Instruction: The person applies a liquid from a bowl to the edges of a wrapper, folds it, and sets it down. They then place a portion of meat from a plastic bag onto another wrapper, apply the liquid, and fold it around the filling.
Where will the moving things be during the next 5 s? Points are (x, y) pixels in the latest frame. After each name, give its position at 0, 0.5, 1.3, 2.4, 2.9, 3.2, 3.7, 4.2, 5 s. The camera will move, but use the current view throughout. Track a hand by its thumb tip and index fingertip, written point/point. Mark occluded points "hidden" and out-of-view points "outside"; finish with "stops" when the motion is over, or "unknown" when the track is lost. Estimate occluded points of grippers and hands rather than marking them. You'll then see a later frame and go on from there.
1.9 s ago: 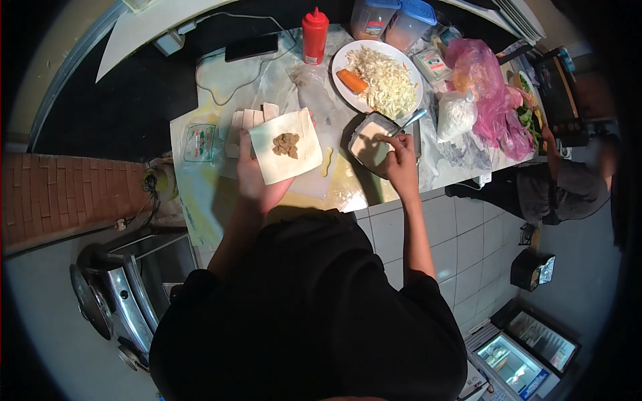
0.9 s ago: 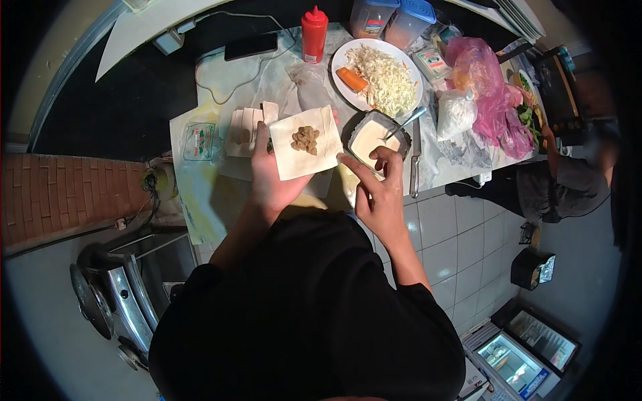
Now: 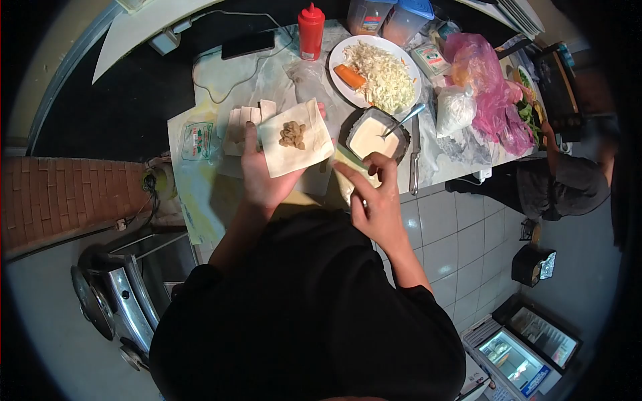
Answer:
square pastry wrapper with meat filling: (295, 138) (276, 137) (271, 137) (279, 137) (278, 137) (277, 136) (276, 136) (274, 137) (289, 135)
left hand: (253, 118)/(308, 104) (239, 124)/(277, 103) (231, 126)/(269, 102) (241, 125)/(273, 108) (266, 130)/(270, 112) (243, 122)/(278, 103) (242, 126)/(271, 106) (236, 124)/(273, 102) (244, 120)/(297, 102)
right hand: (358, 194)/(337, 162) (406, 172)/(411, 154) (339, 164)/(353, 145) (371, 195)/(387, 170) (376, 203)/(385, 182) (399, 191)/(402, 164) (399, 194)/(402, 177) (411, 177)/(398, 167) (336, 158)/(361, 127)

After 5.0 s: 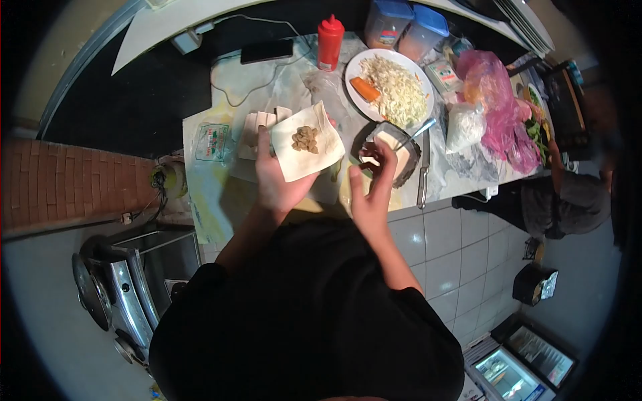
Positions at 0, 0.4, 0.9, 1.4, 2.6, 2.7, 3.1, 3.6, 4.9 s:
square pastry wrapper with meat filling: (306, 142) (302, 135) (303, 135) (306, 135) (315, 156) (315, 157) (315, 160) (321, 165) (325, 173)
left hand: (263, 124)/(316, 111) (254, 124)/(307, 104) (252, 130)/(304, 107) (258, 134)/(310, 121) (314, 159)/(328, 138) (314, 160)/(326, 138) (308, 157)/(322, 141) (318, 166)/(333, 148) (316, 174)/(327, 160)
right hand: (350, 168)/(376, 139) (294, 179)/(306, 158) (296, 173)/(308, 144) (300, 173)/(293, 144) (338, 172)/(338, 146) (340, 171)/(338, 145) (335, 172)/(343, 147) (348, 179)/(358, 154) (348, 181)/(365, 151)

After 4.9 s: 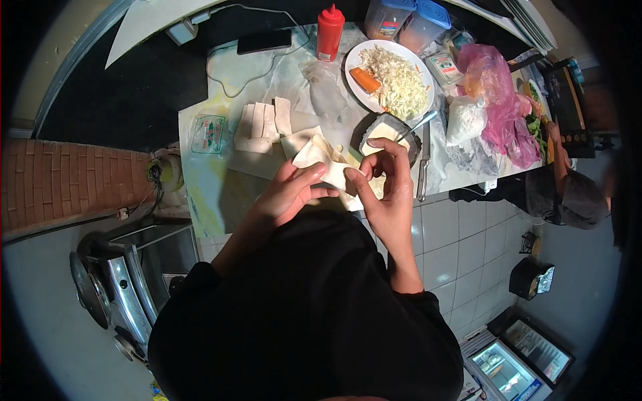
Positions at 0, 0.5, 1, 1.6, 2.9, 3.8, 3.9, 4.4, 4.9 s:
left hand: (317, 167)/(328, 152) (321, 163)/(329, 146) (334, 176)/(333, 152) (334, 174)/(336, 155) (330, 169)/(333, 164) (320, 158)/(323, 151) (320, 158)/(322, 151) (317, 154)/(324, 148) (318, 154)/(327, 139)
right hand: (351, 173)/(368, 143) (357, 176)/(372, 146) (346, 172)/(365, 136) (346, 171)/(359, 136) (340, 162)/(350, 129) (336, 169)/(347, 134) (337, 171)/(349, 136) (345, 175)/(357, 141) (345, 168)/(357, 137)

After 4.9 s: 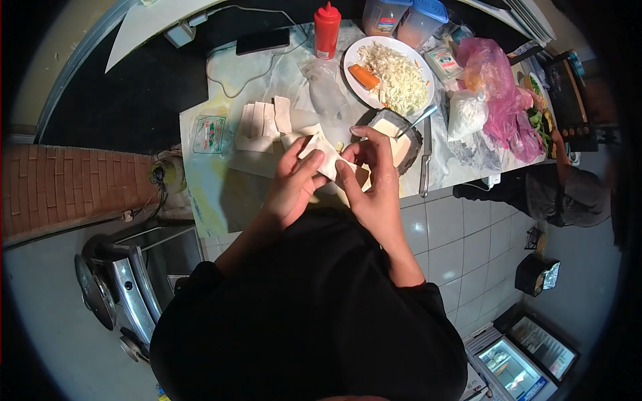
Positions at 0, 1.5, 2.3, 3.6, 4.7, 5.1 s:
square pastry wrapper with meat filling: (328, 160) (318, 170) (314, 168) (318, 175) (301, 164) (300, 160)
left hand: (316, 150)/(325, 135) (314, 153)/(327, 142) (311, 146)/(324, 139) (321, 157)/(331, 152) (304, 146)/(309, 146) (301, 142)/(307, 142)
right hand: (343, 163)/(354, 132) (327, 157)/(340, 126) (329, 162)/(341, 133) (339, 180)/(337, 154) (392, 127)/(397, 110) (396, 133)/(398, 124)

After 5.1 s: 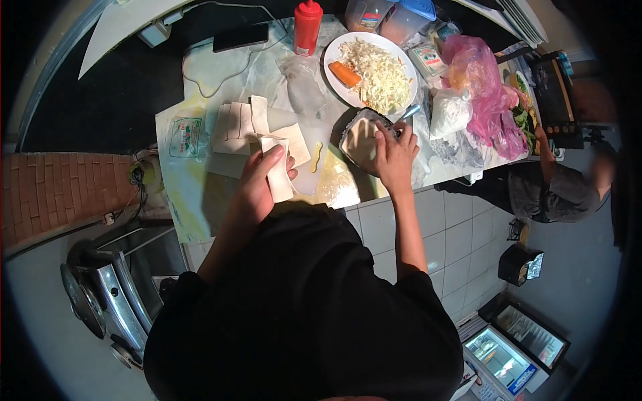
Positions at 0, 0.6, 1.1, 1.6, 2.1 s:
square pastry wrapper with meat filling: (277, 168) (288, 149) (313, 155) (358, 154) (382, 146)
left hand: (278, 149)/(284, 149) (278, 129)/(289, 128) (316, 152)/(311, 129) (369, 163)/(342, 136) (369, 150)/(367, 128)
right hand: (377, 135)/(380, 125) (300, 182)/(325, 139) (332, 169)/(349, 129) (383, 169)/(398, 126) (397, 153)/(422, 109)

